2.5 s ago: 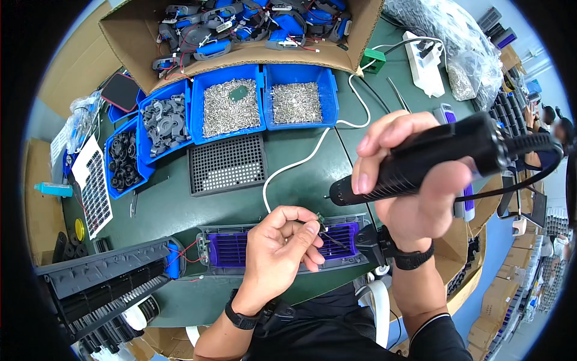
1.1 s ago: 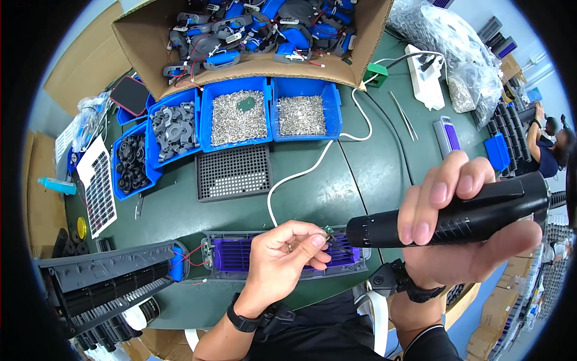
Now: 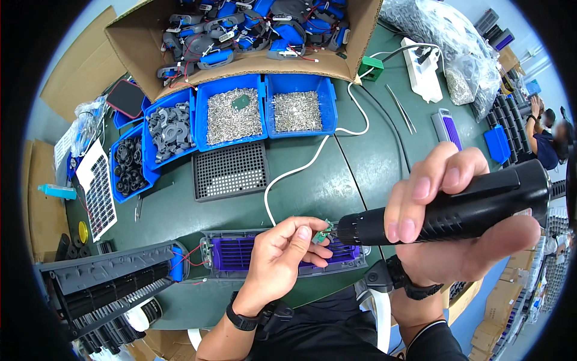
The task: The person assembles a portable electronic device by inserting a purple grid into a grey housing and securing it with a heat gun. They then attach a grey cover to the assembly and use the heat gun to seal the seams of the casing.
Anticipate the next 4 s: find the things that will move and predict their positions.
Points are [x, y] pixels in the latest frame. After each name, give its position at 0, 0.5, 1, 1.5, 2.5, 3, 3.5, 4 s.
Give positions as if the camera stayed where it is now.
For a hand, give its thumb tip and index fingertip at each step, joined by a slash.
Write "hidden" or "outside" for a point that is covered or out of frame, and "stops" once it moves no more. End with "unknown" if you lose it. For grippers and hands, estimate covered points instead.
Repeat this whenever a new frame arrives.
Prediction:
black electric screwdriver: [446, 209] [438, 205] [431, 210] [425, 215] [430, 179] [417, 179] stops
small green circuit board with grey mount: [323, 233] [326, 232] [325, 233] [323, 237] [339, 223] hidden hidden hidden
left hand: [312, 230]/[325, 226] [323, 243]/[329, 223] [320, 243]/[327, 223] [318, 241]/[327, 225] [322, 226]/[318, 209] [355, 261]/[355, 251] [284, 239]/[290, 227] [315, 207]/[332, 173]
right hand: [538, 242]/[453, 176] [521, 242]/[412, 178] [507, 247]/[396, 182] [477, 283]/[387, 201] [416, 157]/[417, 154] [402, 204]/[407, 177] [361, 233]/[361, 220] [362, 255]/[359, 236]

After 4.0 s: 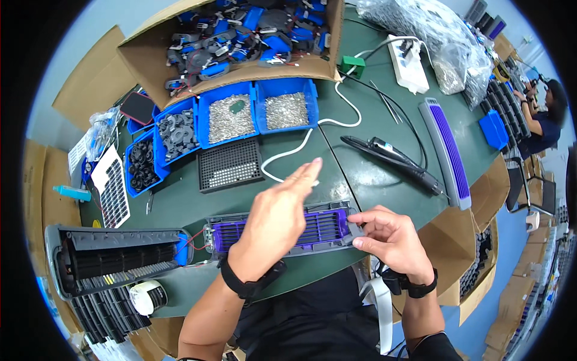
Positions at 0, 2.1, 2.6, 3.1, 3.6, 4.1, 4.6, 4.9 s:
grey panel with purple grille: [284, 231] [277, 247] stops
left hand: [304, 193]/[317, 161] [328, 261]/[327, 244] [323, 261]/[329, 247] [318, 264]/[327, 246] [325, 263]/[332, 252] [328, 259]/[330, 252] [330, 264]/[332, 252] [339, 261]/[340, 250]
right hand: [353, 240]/[349, 221] [347, 250]/[351, 243] [350, 253]/[351, 246] [350, 253]/[351, 247] [353, 253]/[350, 248] [355, 253]/[352, 246] [350, 258]/[345, 245] [396, 209]/[397, 195]

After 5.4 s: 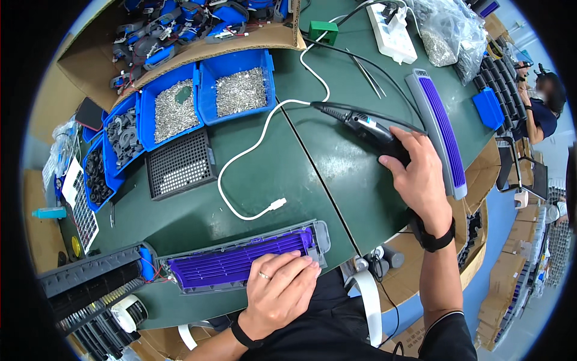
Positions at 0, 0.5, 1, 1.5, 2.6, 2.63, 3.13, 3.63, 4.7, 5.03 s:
black electric screwdriver: [383, 140] [443, 122] [408, 85] [211, 129] [405, 227] [402, 227] [388, 235] [386, 236] [404, 293] [387, 297]
grey panel with purple grille: [245, 259] [236, 251] [233, 251] [233, 256] [228, 251] stops
left hand: [310, 273]/[314, 268] [301, 262]/[304, 258] [300, 258]/[301, 256] [302, 263]/[303, 259] [309, 254]/[293, 248] [308, 254]/[293, 249] [301, 252]/[295, 252] [302, 252]/[298, 248] [299, 255]/[294, 243] [299, 254]/[295, 240]
right hand: [387, 159]/[396, 130] [458, 127]/[406, 95] [534, 95]/[338, 21] [488, 163]/[214, 81] [559, 234]/[437, 149] [555, 235]/[434, 156] [543, 237]/[402, 164] [547, 238]/[397, 167] [502, 336]/[383, 230] [486, 344]/[365, 230]

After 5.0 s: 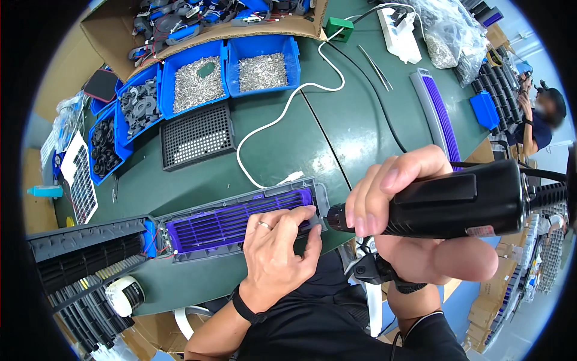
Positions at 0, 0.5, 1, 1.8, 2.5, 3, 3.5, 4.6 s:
black electric screwdriver: [433, 205] [423, 202] [418, 215] [403, 237] [440, 199] [249, 120] [269, 119] [412, 270]
left hand: [311, 228]/[311, 211] [312, 228]/[313, 212] [312, 228]/[313, 212] [313, 227]/[313, 214] [311, 241]/[306, 207] [301, 254]/[298, 250] [298, 250]/[289, 244] [298, 251]/[287, 224]
right hand: [508, 275]/[395, 176] [497, 280]/[384, 176] [468, 292]/[356, 183] [453, 280]/[346, 187] [528, 279]/[440, 97] [187, 177]/[208, 100] [242, 144]/[240, 79] [437, 344]/[375, 194]

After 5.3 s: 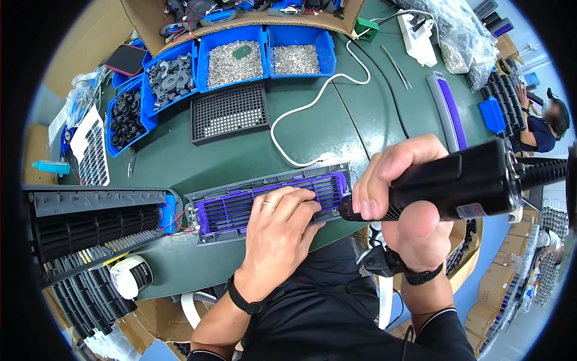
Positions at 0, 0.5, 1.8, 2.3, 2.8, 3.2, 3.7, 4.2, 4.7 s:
black electric screwdriver: [433, 188] [429, 191] [405, 121] [404, 121] [403, 121] [403, 121] [416, 133] stops
grey panel with purple grille: [272, 204] [271, 204] [282, 221] [282, 227] [280, 225] [282, 223] [278, 229] [273, 238] [273, 232]
grey fan housing with black rotor: [99, 226] [99, 226] [99, 226] [99, 226] [99, 226] [99, 226] [85, 226] [62, 224] [56, 229]
left hand: [316, 226]/[315, 208] [317, 224]/[315, 209] [325, 213]/[322, 207] [326, 213]/[319, 212] [336, 217]/[316, 213] [335, 210]/[314, 211] [325, 208]/[308, 216] [354, 224]/[307, 236] [364, 250]/[342, 224]
right hand: [427, 225]/[385, 160] [402, 235]/[378, 168] [398, 128]/[411, 107] [397, 133]/[409, 106] [396, 133]/[408, 106] [397, 134]/[410, 105] [396, 180]/[403, 148] [293, 272]/[289, 239] [268, 250]/[265, 211]

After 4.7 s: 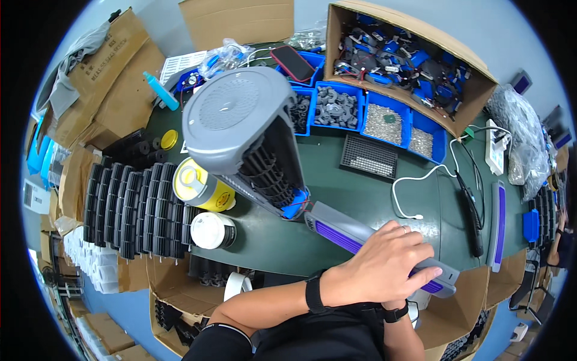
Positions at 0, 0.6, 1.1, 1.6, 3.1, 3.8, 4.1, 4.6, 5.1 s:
grey fan housing with black rotor: [252, 144] [243, 150] [229, 167] stops
left hand: [433, 274]/[424, 257] [402, 290]/[406, 276] [409, 255]/[412, 250] [411, 249]/[413, 245] [407, 249]/[416, 246] [407, 248]/[418, 246] [409, 247]/[418, 245] [404, 246]/[413, 239] [404, 251]/[418, 239]
right hand: [354, 265]/[358, 238] [452, 250]/[448, 236] [412, 270]/[423, 264] [401, 271]/[416, 261] [403, 267]/[416, 255] [404, 266]/[420, 254] [401, 266]/[420, 252] [405, 267]/[422, 256] [410, 269]/[424, 258]

